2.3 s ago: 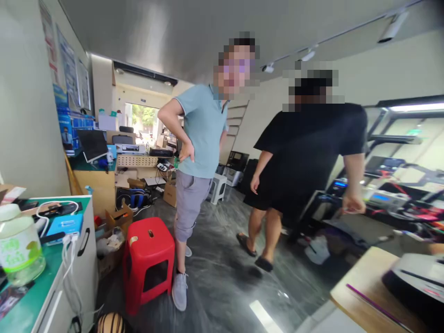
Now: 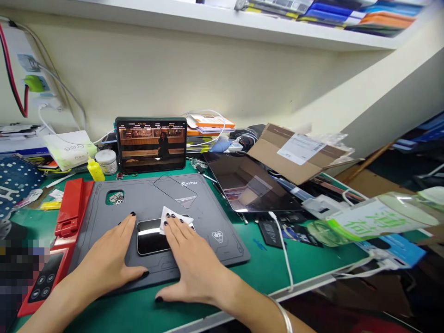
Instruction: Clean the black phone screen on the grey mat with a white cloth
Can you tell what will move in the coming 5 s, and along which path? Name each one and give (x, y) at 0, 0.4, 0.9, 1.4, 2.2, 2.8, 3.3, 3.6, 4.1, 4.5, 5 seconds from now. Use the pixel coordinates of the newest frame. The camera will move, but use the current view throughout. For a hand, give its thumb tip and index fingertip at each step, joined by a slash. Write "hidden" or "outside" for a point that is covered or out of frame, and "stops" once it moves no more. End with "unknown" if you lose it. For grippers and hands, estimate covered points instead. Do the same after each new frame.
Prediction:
white cleaning cloth: (174, 222) (157, 234) (173, 222) (174, 231) (170, 219) (156, 237) (154, 225) (180, 220) (167, 222) (145, 231) (176, 237)
right hand: (154, 305)/(162, 226) outside/(145, 241) (151, 301)/(161, 225) (148, 332)/(159, 240) (144, 292)/(158, 223) outside/(145, 246) (131, 305)/(144, 230) (159, 284)/(169, 222) (143, 299)/(156, 226) (121, 327)/(133, 239) (158, 332)/(163, 245)

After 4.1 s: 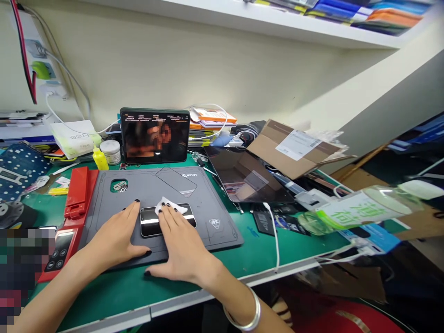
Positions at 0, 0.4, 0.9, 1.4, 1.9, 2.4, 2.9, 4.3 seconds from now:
white cleaning cloth: (169, 208) (149, 215) (176, 222) (182, 209) (151, 214) (180, 214) (155, 215) (156, 213)
right hand: (147, 274)/(158, 212) (128, 294)/(137, 223) (160, 299)/(164, 229) (168, 275)/(172, 213) (129, 302)/(137, 221) (167, 287)/(168, 220) (136, 298)/(146, 221) (131, 287)/(144, 220)

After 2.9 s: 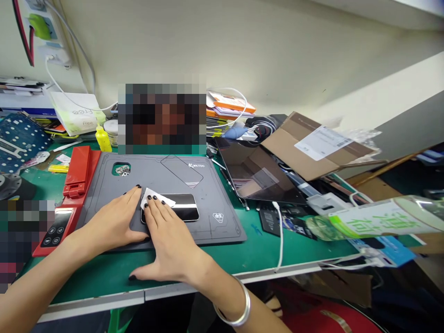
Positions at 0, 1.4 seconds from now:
right hand: (130, 279)/(146, 206) (126, 268)/(144, 205)

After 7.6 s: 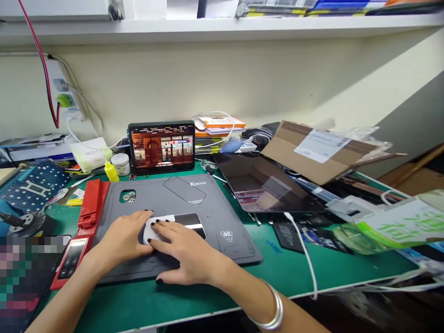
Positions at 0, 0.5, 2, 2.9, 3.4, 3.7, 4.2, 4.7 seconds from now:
white cleaning cloth: (157, 228) (159, 226) (159, 225) (169, 227) (175, 232) (179, 234) (181, 229) (182, 224)
left hand: (149, 242)/(153, 213) (155, 250)/(152, 210) (150, 251)/(150, 211) (149, 254)/(148, 208) (147, 245)/(148, 211) (149, 247)/(150, 213) (147, 244)/(149, 212) (146, 245)/(149, 209)
right hand: (158, 281)/(150, 245) (161, 272)/(155, 233) (149, 284)/(155, 225) (161, 298)/(166, 224) unknown

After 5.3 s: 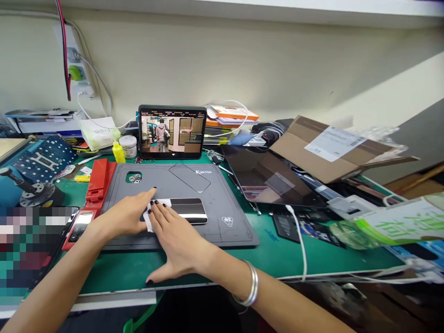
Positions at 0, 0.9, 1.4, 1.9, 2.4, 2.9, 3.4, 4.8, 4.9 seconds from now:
white cleaning cloth: (155, 213) (195, 210) (157, 210) (173, 211) (183, 208) (160, 208) (165, 206) stops
left hand: (144, 221)/(155, 192) (151, 228)/(155, 192) (153, 241)/(156, 190) (155, 236)/(153, 190) (158, 236)/(155, 189) (158, 233)/(154, 189) (156, 229)/(153, 190) (160, 224)/(154, 191) (159, 224)/(155, 191)
right hand: (147, 283)/(149, 213) (185, 274)/(188, 214) (144, 280)/(149, 210) (160, 271)/(166, 208) (169, 267)/(177, 207) (145, 274)/(154, 208) (152, 267)/(161, 205) (142, 266)/(151, 205) (149, 264)/(158, 204)

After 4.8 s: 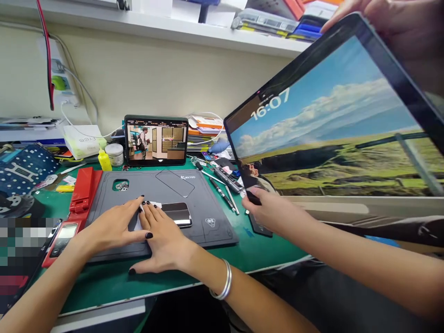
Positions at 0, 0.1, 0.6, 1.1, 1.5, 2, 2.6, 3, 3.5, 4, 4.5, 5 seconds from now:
white cleaning cloth: (147, 213) (150, 213) (178, 211) (181, 211) (179, 214) (164, 214) (147, 215) (163, 220) (178, 213) (153, 216) (150, 214) (180, 211)
right hand: (130, 276)/(139, 213) (137, 273)/(146, 212) (166, 267)/(171, 211) (170, 262)/(174, 210) (166, 267)/(173, 212) (148, 278)/(158, 215) (128, 289)/(137, 219) (151, 287)/(156, 221) (168, 263)/(172, 212) (140, 286)/(147, 218) (139, 279)/(146, 215) (170, 265)/(172, 211)

